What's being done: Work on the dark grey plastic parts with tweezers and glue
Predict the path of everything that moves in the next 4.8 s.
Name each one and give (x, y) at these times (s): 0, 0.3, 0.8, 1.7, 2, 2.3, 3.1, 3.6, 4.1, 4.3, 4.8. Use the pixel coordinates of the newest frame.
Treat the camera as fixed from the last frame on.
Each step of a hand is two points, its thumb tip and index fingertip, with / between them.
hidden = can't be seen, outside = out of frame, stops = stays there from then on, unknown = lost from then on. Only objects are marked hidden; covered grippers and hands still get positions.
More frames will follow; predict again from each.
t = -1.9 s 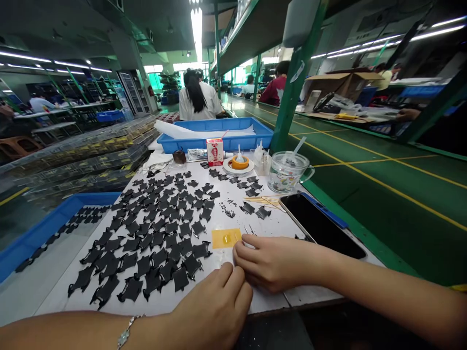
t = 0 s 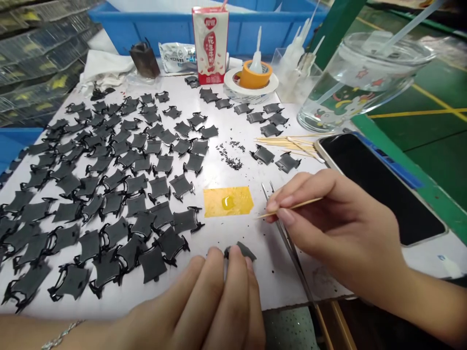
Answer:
dark grey plastic part: (242, 253) (243, 238) (247, 242) (234, 241) (237, 245) (238, 244) (239, 245) (239, 245) (233, 246) (229, 258) (224, 264)
wooden toothpick: (290, 208) (290, 199) (266, 214) (272, 202) (253, 231) (253, 228) (263, 230) (264, 230) (248, 209) (239, 214) (243, 224)
left hand: (243, 328)/(254, 284) (237, 297)/(255, 262) (244, 295)/(265, 266) (247, 325)/(246, 284) (243, 344)/(246, 301) (243, 335)/(246, 298) (240, 337)/(248, 304) (242, 341)/(251, 310) (245, 324)/(243, 293) outside/(249, 303) (238, 327)/(245, 296)
right hand: (276, 210)/(291, 212) (276, 202)/(295, 202) (256, 221)/(265, 217) (260, 206)/(272, 205) (246, 239)/(253, 236) (243, 237)/(252, 235) (255, 234)/(267, 234) (255, 234)/(267, 234) (262, 228)/(250, 221) (266, 245)/(255, 266) (299, 198)/(283, 200)

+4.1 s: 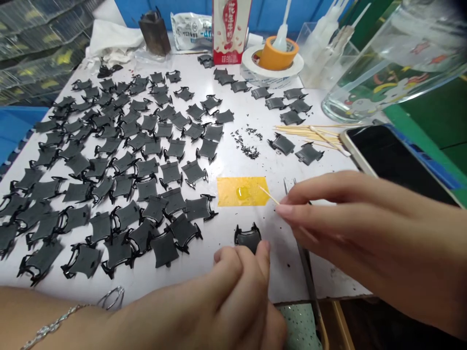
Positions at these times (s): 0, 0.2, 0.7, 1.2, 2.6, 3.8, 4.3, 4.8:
dark grey plastic part: (247, 238) (244, 249) (242, 255) (254, 251) (299, 239) (293, 240) (284, 234) (287, 241)
wooden toothpick: (274, 199) (260, 204) stops
thin black rod: hidden hidden hidden hidden (334, 230) hidden (315, 226) (310, 232)
left hand: (263, 317)/(257, 285) (260, 346)/(264, 295) (261, 322)/(263, 290) (228, 243)/(257, 263) (314, 248)/(287, 248) (317, 248)/(290, 250) (296, 235)/(280, 238) (300, 242)/(284, 247)
right hand: (286, 221)/(275, 213) (293, 239)/(273, 260) (322, 193)/(302, 194) (336, 178)/(322, 192) (313, 233)/(316, 241) (310, 233)/(295, 232) (310, 236)/(296, 238) (303, 243)/(298, 254)

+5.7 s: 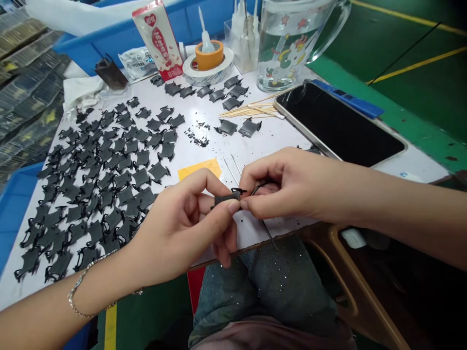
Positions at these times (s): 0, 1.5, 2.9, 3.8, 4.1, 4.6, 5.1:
dark grey plastic part: (228, 199) (215, 210) (201, 227) (208, 225) (204, 221) stops
metal tweezers: (255, 206) (255, 206) (264, 196) (256, 139) (241, 133) stops
thin black rod: (257, 188) (254, 155) stops
left hand: (237, 203)/(226, 208) (209, 215)/(210, 220) (189, 224)/(203, 228) (189, 230)/(206, 228) (187, 226)/(214, 221) stops
right hand: (244, 211)/(255, 213) (258, 153)/(234, 123) (228, 218)/(227, 219) (216, 148)/(225, 143) (213, 136)/(219, 134) (211, 139)/(216, 139) (210, 139)/(216, 140)

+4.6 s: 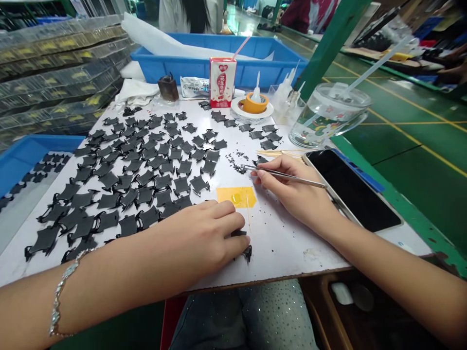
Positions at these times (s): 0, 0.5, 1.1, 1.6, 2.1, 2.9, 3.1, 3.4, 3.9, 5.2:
dark grey plastic part: (243, 244) (243, 244) (238, 245) (238, 245) (238, 245) (239, 233) (240, 232) (239, 232) (236, 231) hidden
metal tweezers: (286, 176) (287, 176) (289, 238) (288, 259) (296, 257) (308, 209) (307, 210) (305, 204) (299, 209) (302, 228)
tiny black plastic piece: hidden (243, 168) (237, 188) (231, 205) (231, 206) (239, 197) (238, 197) (239, 196) (239, 215) (238, 219)
left hand: (228, 249)/(249, 244) (228, 246)/(248, 244) (224, 196)/(229, 192) (226, 202)/(230, 209) (226, 203)/(226, 210) (251, 272)/(248, 270) (253, 263)/(246, 269) (248, 267)/(245, 270) (238, 275)/(245, 259) unknown
right hand: (257, 172)/(259, 173) (257, 172)/(259, 174) (267, 222)/(255, 225) (268, 245)/(251, 244) (265, 237)/(255, 246) (263, 202)/(264, 205) (262, 204)/(264, 206) (264, 199)/(268, 202) (267, 213)/(278, 218) (271, 236)/(271, 233)

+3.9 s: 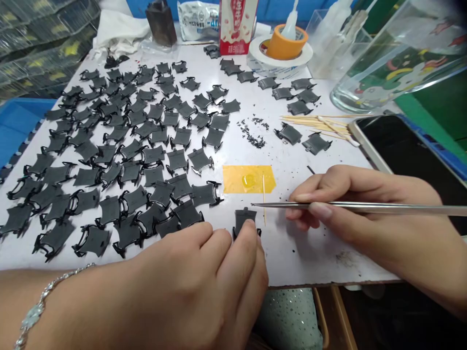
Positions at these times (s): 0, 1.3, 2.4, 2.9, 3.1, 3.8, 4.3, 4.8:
dark grey plastic part: (246, 222) hidden (240, 228) (244, 218) (245, 213) (253, 188) (194, 74) hidden
metal tweezers: (365, 207) (360, 236) (339, 245) (342, 242) (345, 245) (432, 231) (392, 268) (328, 243)
right hand: (295, 204)/(315, 215) (299, 237)/(299, 234) (290, 232)/(289, 241) (290, 228)/(292, 243) (291, 233)/(287, 237) (326, 201)/(334, 194) (318, 221)/(321, 228) (310, 208)/(292, 216)

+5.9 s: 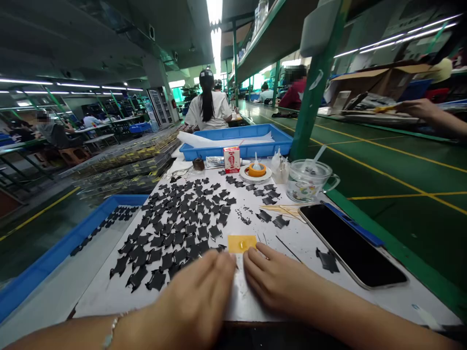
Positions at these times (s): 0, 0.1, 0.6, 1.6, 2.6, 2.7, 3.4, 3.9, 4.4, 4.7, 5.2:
wooden toothpick: (251, 251) (252, 250) (253, 245) (260, 246) (260, 273) (260, 273) (265, 258) (259, 254) (269, 272) stops
left hand: (219, 276)/(232, 262) (234, 315)/(244, 295) (254, 318)/(261, 299) (244, 313)/(255, 305) (248, 323)/(256, 308) (249, 323)/(256, 307) (247, 326)/(255, 310) (248, 327)/(256, 310) (245, 321)/(255, 309) (246, 315)/(253, 306) (244, 314)/(255, 308)
right hand: (248, 277)/(245, 269) (248, 280)/(247, 273) (255, 245)/(250, 245) (252, 246)/(252, 245) (253, 270)/(255, 269) (253, 272)/(255, 270) (254, 258)/(257, 257) (252, 251)/(254, 250) (258, 272)/(263, 267) (258, 273)/(261, 269) (258, 276)/(261, 270)

